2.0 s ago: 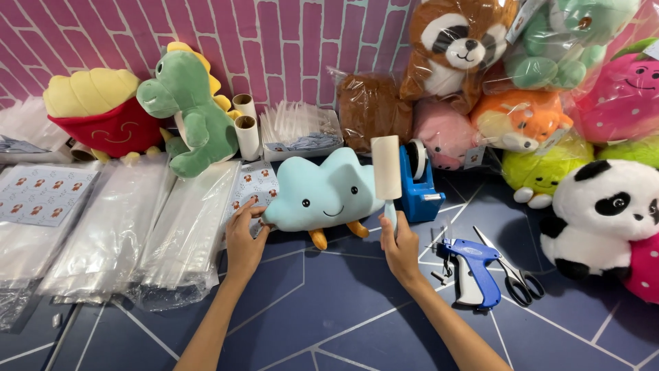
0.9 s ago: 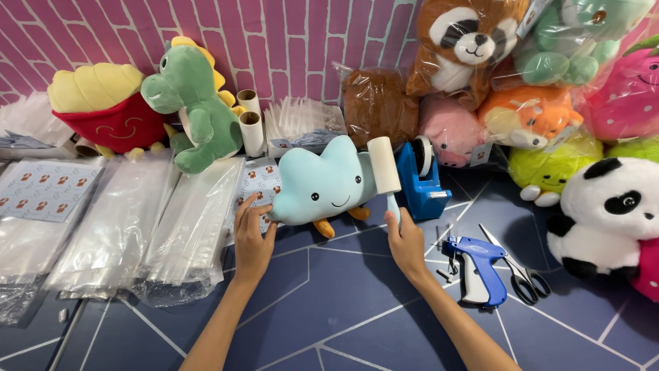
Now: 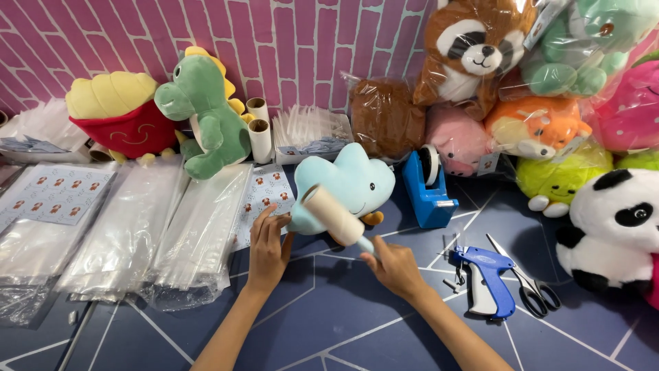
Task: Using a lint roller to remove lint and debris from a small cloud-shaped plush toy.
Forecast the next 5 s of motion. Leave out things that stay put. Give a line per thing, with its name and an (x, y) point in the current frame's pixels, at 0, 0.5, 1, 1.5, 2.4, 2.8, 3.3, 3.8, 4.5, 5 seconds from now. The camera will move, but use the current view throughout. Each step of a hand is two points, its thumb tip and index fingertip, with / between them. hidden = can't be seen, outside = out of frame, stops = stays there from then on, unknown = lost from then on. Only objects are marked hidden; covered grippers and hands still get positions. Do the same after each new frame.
lint roller with light blue handle: (341, 221) (390, 184) (367, 194) (354, 201) (391, 177) (388, 186) (356, 201) (375, 190) (404, 184) (369, 198)
left hand: (293, 229)/(291, 220) (293, 232)/(292, 221) (290, 231)/(289, 223) (286, 231)/(285, 224) (285, 231)/(282, 222) stops
right hand: (363, 254)/(372, 247) (392, 225)/(392, 235) (375, 235)/(387, 237) (370, 240)/(381, 234) (396, 220)/(391, 231) (396, 220)/(390, 231) (374, 235)/(382, 235) (385, 225)/(391, 232) (405, 217)/(398, 230) (380, 235)/(384, 232)

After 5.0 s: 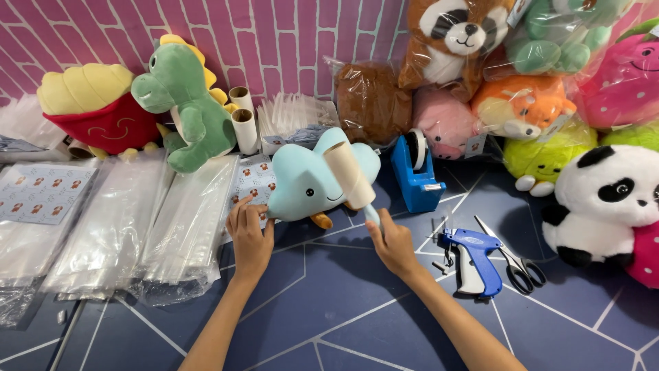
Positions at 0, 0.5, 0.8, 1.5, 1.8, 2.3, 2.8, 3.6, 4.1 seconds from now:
light blue cloud plush toy: (320, 179) (312, 176) (316, 176) (314, 175) (305, 174) (304, 173) (305, 173) (311, 179) (312, 179)
lint roller with light blue handle: (355, 185) (371, 174) (359, 179) (351, 186) (370, 174) stops
left hand: (270, 219)/(266, 214) (267, 218)/(263, 215) (269, 219)/(264, 218) (268, 217)/(262, 211) (249, 214)/(254, 201) (257, 207)/(248, 196) (261, 208)/(253, 195) (268, 212)/(259, 198) (270, 215)/(262, 203)
right hand: (368, 222)/(372, 219) (376, 212)/(377, 221) (366, 219)/(376, 220) (365, 224)/(373, 220) (378, 212)/(379, 220) stops

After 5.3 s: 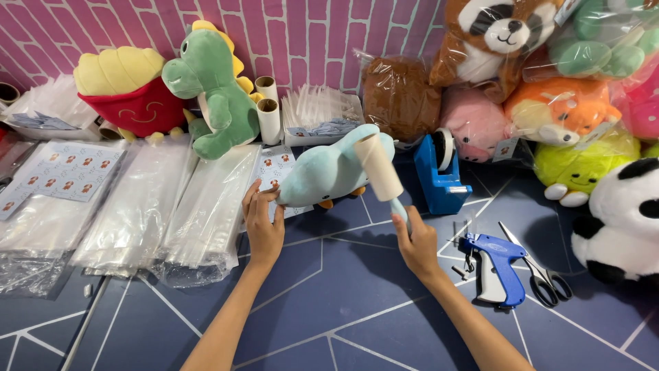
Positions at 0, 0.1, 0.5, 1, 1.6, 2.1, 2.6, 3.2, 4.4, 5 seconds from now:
lint roller with light blue handle: (383, 178) (405, 169) (382, 179) (390, 177) (382, 178) (396, 172) (391, 174) (372, 185) (391, 174) (401, 169)
right hand: (395, 217)/(396, 218) (410, 208)/(403, 213) (394, 216)/(393, 220) (400, 215)/(397, 218) (394, 215)/(398, 219) (402, 211)/(402, 215) (398, 213)/(399, 213) (385, 221)/(390, 219) (397, 213)/(396, 213) (408, 205)/(399, 209)

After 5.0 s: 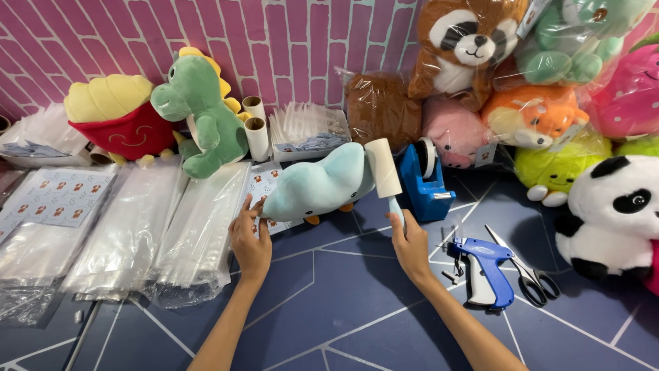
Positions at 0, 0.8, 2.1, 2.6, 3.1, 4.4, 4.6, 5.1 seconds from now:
lint roller with light blue handle: (386, 179) (389, 179) (387, 180) (398, 176) (403, 175) (392, 178) (385, 181) (386, 180)

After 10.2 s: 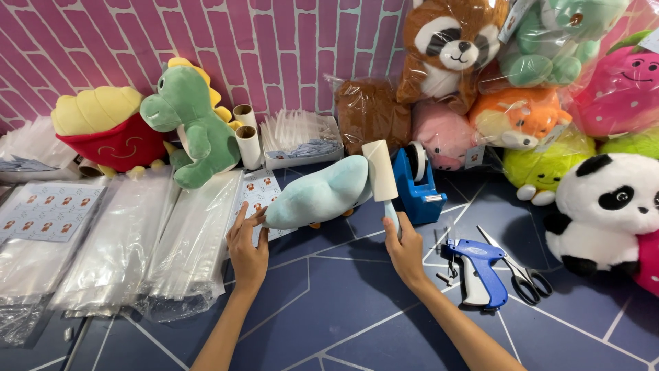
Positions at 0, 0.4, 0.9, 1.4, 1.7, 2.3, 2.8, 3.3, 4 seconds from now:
lint roller with light blue handle: (382, 182) (384, 182) (388, 180) (392, 180) (398, 179) (383, 182) stops

